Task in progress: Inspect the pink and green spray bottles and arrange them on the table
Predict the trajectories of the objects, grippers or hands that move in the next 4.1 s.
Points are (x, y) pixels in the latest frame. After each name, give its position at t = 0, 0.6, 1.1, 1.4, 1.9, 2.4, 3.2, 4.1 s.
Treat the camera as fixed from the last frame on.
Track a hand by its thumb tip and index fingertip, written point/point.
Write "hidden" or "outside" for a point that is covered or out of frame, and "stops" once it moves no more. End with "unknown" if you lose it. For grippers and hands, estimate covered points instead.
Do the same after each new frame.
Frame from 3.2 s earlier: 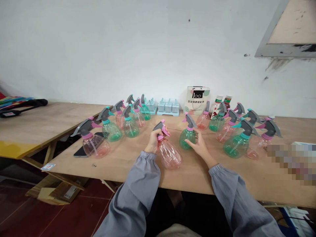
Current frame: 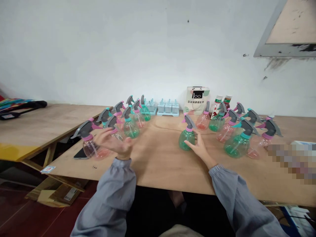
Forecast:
green spray bottle with pink trigger: (187, 137) (172, 144) (168, 143) (168, 144) (167, 148) (166, 151) (166, 146) (151, 137)
pink spray bottle: (203, 118) (203, 118) (199, 121) (197, 121) (193, 140) stops
right hand: (185, 141)/(191, 131) (197, 125)/(206, 120) (195, 125)/(206, 119) (191, 122)/(204, 116) (190, 147)/(195, 134) stops

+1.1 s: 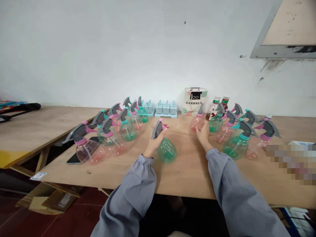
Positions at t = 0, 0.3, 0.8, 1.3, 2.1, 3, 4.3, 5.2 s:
green spray bottle with pink trigger: (165, 146) (165, 147) (164, 151) (163, 155) (163, 149) (148, 139) (154, 114) (155, 114)
pink spray bottle: (197, 122) (195, 122) (192, 142) (190, 143) (190, 143) (190, 143) (189, 144) (171, 147)
left hand: (168, 128)/(165, 122) (165, 129)/(165, 125) (162, 134)/(166, 129) (162, 136)/(166, 134) (156, 134)/(157, 131) (152, 126)/(152, 121) (158, 116)/(152, 114) (176, 133)/(174, 127)
right hand: (194, 126)/(204, 120) (189, 123)/(202, 117) (189, 149)/(193, 136) (188, 151)/(193, 137) (187, 151)/(193, 137) (188, 151)/(192, 137) (185, 152)/(190, 139) unknown

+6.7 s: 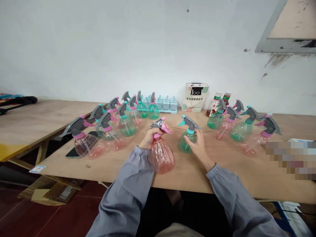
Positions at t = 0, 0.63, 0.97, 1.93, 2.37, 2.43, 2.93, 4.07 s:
pink spray bottle: (161, 151) (164, 146) (165, 145) (151, 133) (147, 121) (147, 120) (149, 115) (151, 114)
green spray bottle with teal trigger: (187, 138) (187, 137) (187, 138) (188, 139) (188, 139) (188, 139) (187, 140) (166, 144)
pink spray bottle: (225, 127) (225, 127) (225, 127) (225, 127) (225, 127) (225, 127) (225, 127) (215, 127)
left hand: (161, 132)/(166, 129) (160, 129)/(162, 127) (160, 129)/(162, 127) (155, 131)/(147, 125) (147, 119)/(145, 116) (148, 118)/(146, 114) (150, 115)/(143, 108) (165, 131)/(168, 125)
right hand: (185, 135)/(189, 131) (185, 136)/(189, 131) (186, 136)/(188, 131) (185, 136)/(188, 132) (184, 136)/(188, 132) (184, 136)/(188, 132) (183, 139)/(186, 131) (207, 130)/(218, 122)

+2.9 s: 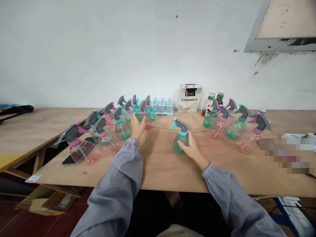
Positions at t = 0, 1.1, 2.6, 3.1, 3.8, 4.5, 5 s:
green spray bottle with teal trigger: (181, 141) (159, 147) (158, 150) (158, 151) (137, 130) stops
pink spray bottle: (219, 126) (209, 127) (184, 138) (185, 138) (184, 138) (184, 139) (170, 144)
left hand: (145, 118)/(138, 112) (159, 134)/(162, 127) (156, 135)/(157, 130) (154, 135)/(156, 133) (142, 117)/(137, 116) (161, 135)/(145, 116) (175, 133)/(169, 122)
right hand: (178, 140)/(181, 133) (202, 130)/(213, 122) (181, 144)/(187, 130) (181, 144)/(186, 130) (181, 145)/(186, 130) (179, 146)/(186, 131) (186, 135)/(193, 126)

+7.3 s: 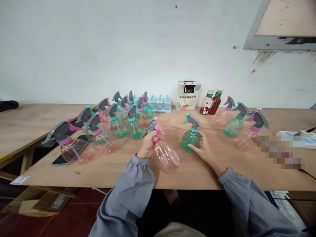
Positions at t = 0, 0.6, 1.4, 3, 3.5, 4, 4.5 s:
green spray bottle with teal trigger: (191, 137) (191, 137) (191, 137) (170, 145) (171, 146) (173, 146) (173, 141)
pink spray bottle: (248, 135) (248, 135) (248, 135) (218, 136) (196, 132) stops
right hand: (189, 144)/(195, 132) (188, 144)/(195, 131) (188, 144)/(195, 132) (215, 135)/(221, 129) (193, 132)/(197, 124) stops

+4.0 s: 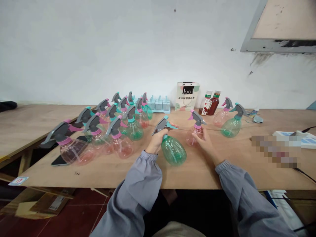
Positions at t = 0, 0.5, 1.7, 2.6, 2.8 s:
green spray bottle with teal trigger: (172, 146) (172, 141) (163, 135) (159, 107) (159, 107)
left hand: (169, 131)/(170, 126) (163, 128)/(162, 125) (167, 128)/(157, 116) (165, 113)/(156, 107) (166, 112)/(157, 106)

